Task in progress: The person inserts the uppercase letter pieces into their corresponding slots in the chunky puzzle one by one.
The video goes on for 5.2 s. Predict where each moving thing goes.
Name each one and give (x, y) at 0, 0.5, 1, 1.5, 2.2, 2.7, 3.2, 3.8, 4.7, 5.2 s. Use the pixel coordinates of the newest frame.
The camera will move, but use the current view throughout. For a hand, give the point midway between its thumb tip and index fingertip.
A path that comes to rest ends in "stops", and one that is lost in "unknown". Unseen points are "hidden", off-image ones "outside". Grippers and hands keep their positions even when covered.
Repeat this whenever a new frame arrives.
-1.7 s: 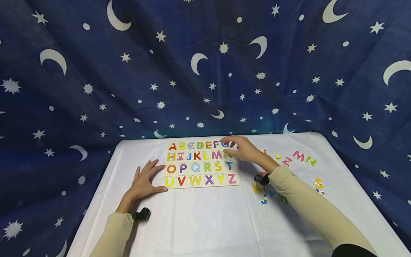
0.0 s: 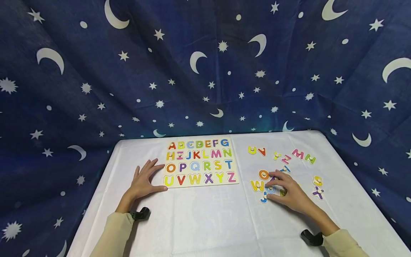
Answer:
blue letter J piece: (263, 198) (263, 198) (263, 197) (257, 175) (222, 153) (196, 152) (189, 155) stops
right hand: (269, 193) (267, 198) (268, 197) (261, 176) (224, 152) (198, 150) (190, 154) stops

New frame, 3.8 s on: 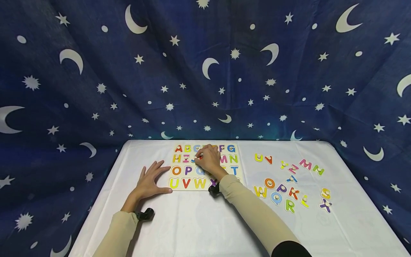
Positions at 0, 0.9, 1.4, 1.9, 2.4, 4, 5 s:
right hand: (196, 160) (197, 160) (197, 160) (196, 160) (197, 157) (293, 189) (295, 191)

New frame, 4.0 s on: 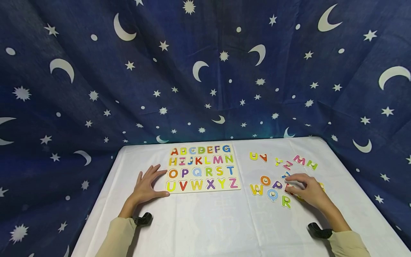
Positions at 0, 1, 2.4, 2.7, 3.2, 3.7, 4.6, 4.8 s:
red letter K piece: (288, 188) (287, 188) (217, 157) (204, 156) (198, 159) stops
right hand: (287, 185) (290, 187) (218, 154) (204, 154) (197, 158) stops

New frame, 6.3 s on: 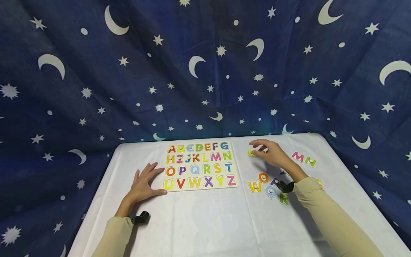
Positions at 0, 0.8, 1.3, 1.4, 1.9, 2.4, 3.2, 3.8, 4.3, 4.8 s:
yellow letter L piece: (298, 194) (298, 194) (298, 194) (298, 194) (298, 194) (297, 192) (270, 166) (243, 154) (219, 153) (206, 156)
right hand: (253, 149) (297, 160) (300, 185) (300, 189) (301, 192) (300, 190) (272, 165) (244, 153) (219, 149) (207, 154)

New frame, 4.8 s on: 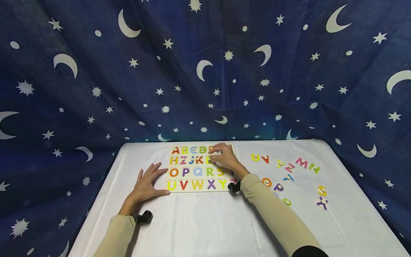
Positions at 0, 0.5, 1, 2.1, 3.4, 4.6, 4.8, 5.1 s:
right hand: (211, 156) (209, 159) (208, 160) (208, 160) (256, 146) (306, 162) stops

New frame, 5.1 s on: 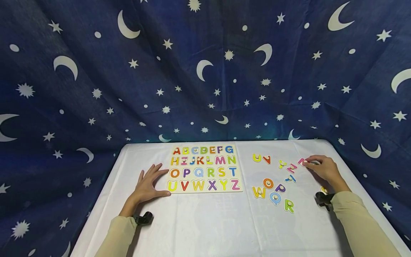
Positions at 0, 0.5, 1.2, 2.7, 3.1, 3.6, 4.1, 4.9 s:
pink letter M piece: (303, 162) (303, 162) (288, 152) (220, 158) stops
right hand: (309, 163) (310, 163) (293, 151) (222, 157) (221, 159) (221, 160) (221, 159) (248, 150)

